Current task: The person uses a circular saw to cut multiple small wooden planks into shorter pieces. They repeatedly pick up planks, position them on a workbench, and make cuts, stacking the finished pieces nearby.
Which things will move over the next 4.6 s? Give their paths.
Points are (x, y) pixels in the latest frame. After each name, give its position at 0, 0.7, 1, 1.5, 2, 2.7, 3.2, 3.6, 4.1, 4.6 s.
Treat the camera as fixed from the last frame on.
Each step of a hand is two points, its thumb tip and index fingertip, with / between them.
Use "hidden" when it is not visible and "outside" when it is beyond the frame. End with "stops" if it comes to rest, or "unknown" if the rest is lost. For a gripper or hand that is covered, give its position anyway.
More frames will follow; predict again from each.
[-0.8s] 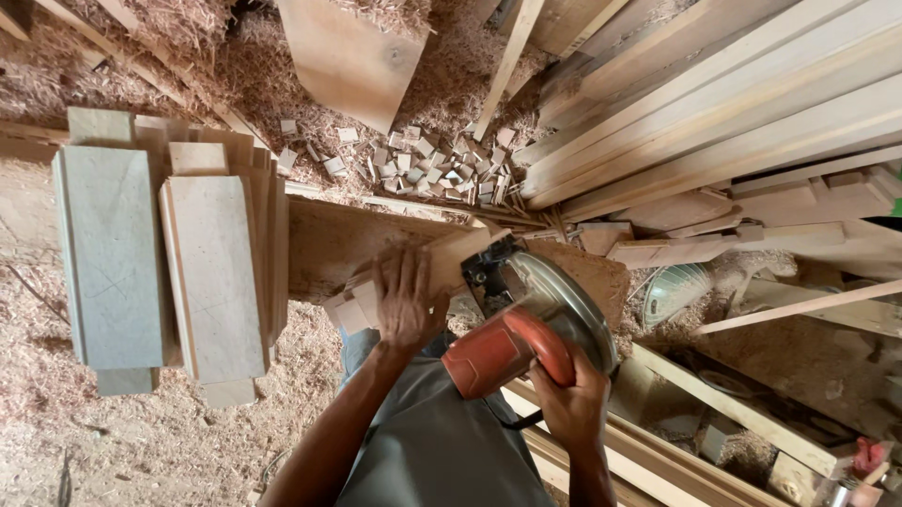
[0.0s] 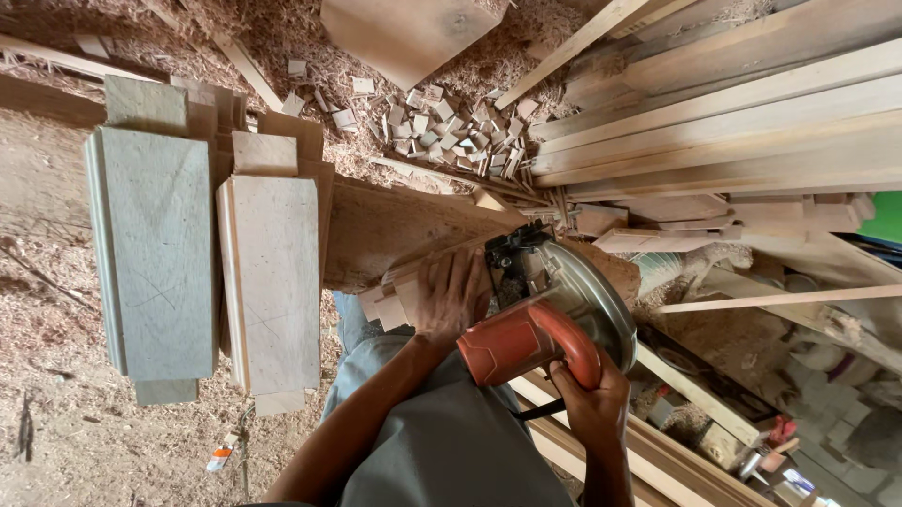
red circular saw: (543, 318) (546, 307) (546, 301) (545, 283) (583, 305) (668, 352) (661, 336) (660, 331) (667, 334) (663, 326)
bundle of short tenoned wooden planks: (440, 279) (439, 282) (440, 283) (438, 278) (442, 272) (498, 287) (498, 287) (490, 297) (423, 235) (449, 256)
left hand: (486, 291)/(477, 249) (489, 287)/(476, 252) (466, 277)/(478, 254) (481, 295)/(478, 254) (485, 285)/(475, 244) (677, 357)/(717, 340) (680, 314)/(693, 302) (590, 290)/(589, 239) (459, 281)/(416, 234) (457, 301)/(447, 236)
right hand: (555, 364)/(566, 331) (555, 356)/(566, 322) (556, 352)/(568, 319) (554, 329)/(565, 296) (600, 349)/(610, 327) (664, 396)/(672, 374) (669, 362)/(678, 333) (665, 336)/(676, 314) stops

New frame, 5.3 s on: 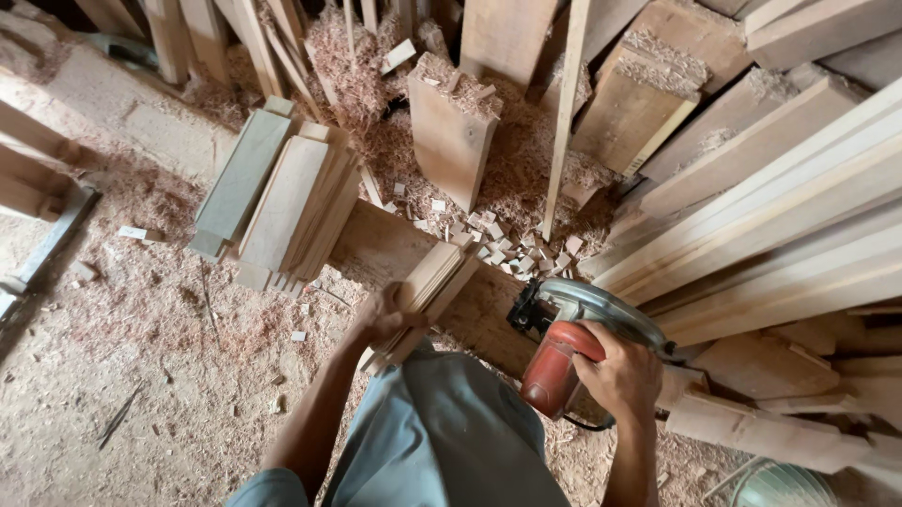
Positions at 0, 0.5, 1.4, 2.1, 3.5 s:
red circular saw: (578, 338) (566, 329) (550, 314) (497, 290) (484, 282)
bundle of short tenoned wooden planks: (421, 299) (417, 290) (266, 230) (251, 183) (240, 180)
left hand: (424, 323)/(407, 292) (420, 310)/(414, 286) (280, 261)/(225, 234) (267, 219)/(205, 179) (372, 384)/(362, 361)
right hand: (572, 355)/(583, 322) (559, 340)/(568, 307) (547, 338)/(546, 308) (459, 312)/(466, 285) (488, 300)/(489, 269)

